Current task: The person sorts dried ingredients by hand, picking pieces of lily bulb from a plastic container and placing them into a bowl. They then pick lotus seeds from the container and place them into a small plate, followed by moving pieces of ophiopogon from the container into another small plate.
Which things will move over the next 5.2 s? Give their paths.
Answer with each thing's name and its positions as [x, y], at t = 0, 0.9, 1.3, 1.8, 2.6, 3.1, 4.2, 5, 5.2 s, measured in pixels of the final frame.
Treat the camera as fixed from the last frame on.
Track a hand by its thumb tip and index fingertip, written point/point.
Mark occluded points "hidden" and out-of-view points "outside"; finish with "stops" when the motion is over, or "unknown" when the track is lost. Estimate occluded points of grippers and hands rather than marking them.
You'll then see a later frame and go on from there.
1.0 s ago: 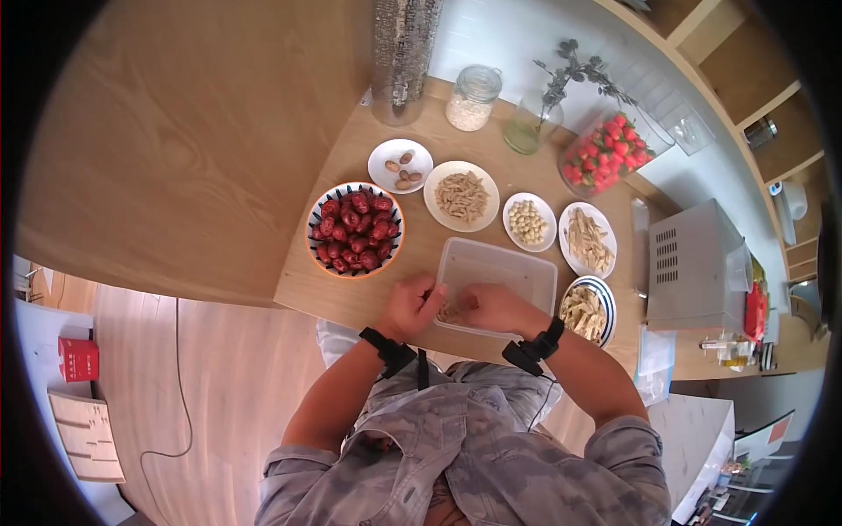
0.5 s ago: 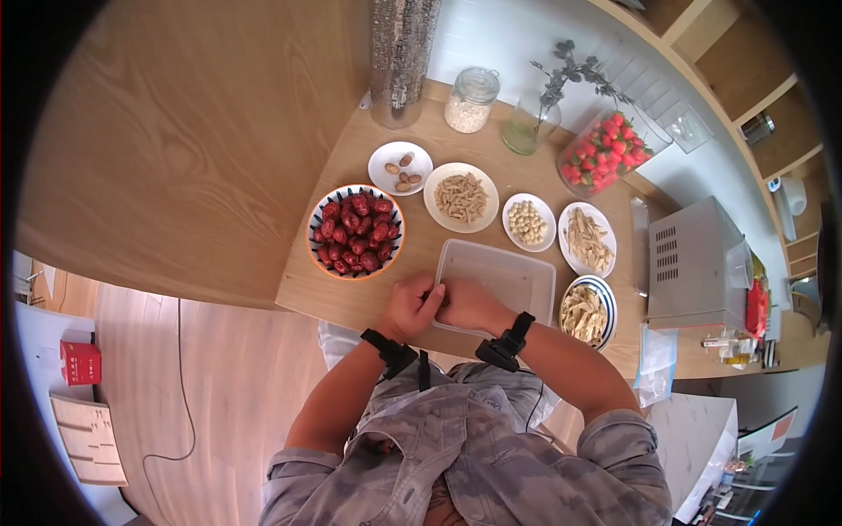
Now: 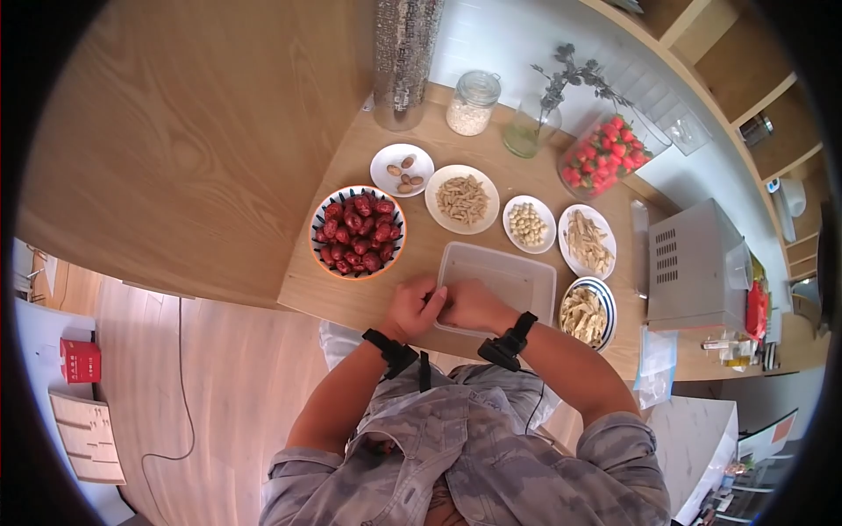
first pinch of beige ophiopogon pieces: hidden [488, 239] [477, 198] hidden hidden hidden hidden hidden hidden
second pinch of beige ophiopogon pieces: hidden [456, 312] [456, 312] [456, 312] hidden hidden [483, 245] hidden hidden
right hand: [434, 315]/[441, 309] [490, 233]/[485, 237] [480, 185]/[475, 188] [485, 290]/[482, 295] [443, 315]/[442, 311] [437, 315]/[444, 312] [479, 249]/[481, 258] [449, 317]/[454, 316] [456, 317]/[457, 314]

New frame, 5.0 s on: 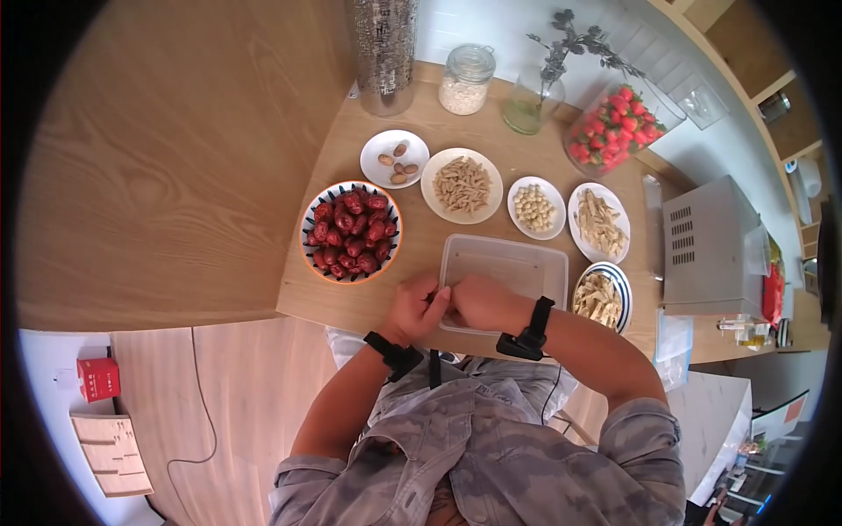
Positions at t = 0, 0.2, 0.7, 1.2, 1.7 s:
right hand: [454, 315]/[460, 312] [462, 315]/[462, 312] [487, 232]/[487, 228] [446, 304]/[453, 296] [448, 301]/[455, 293]

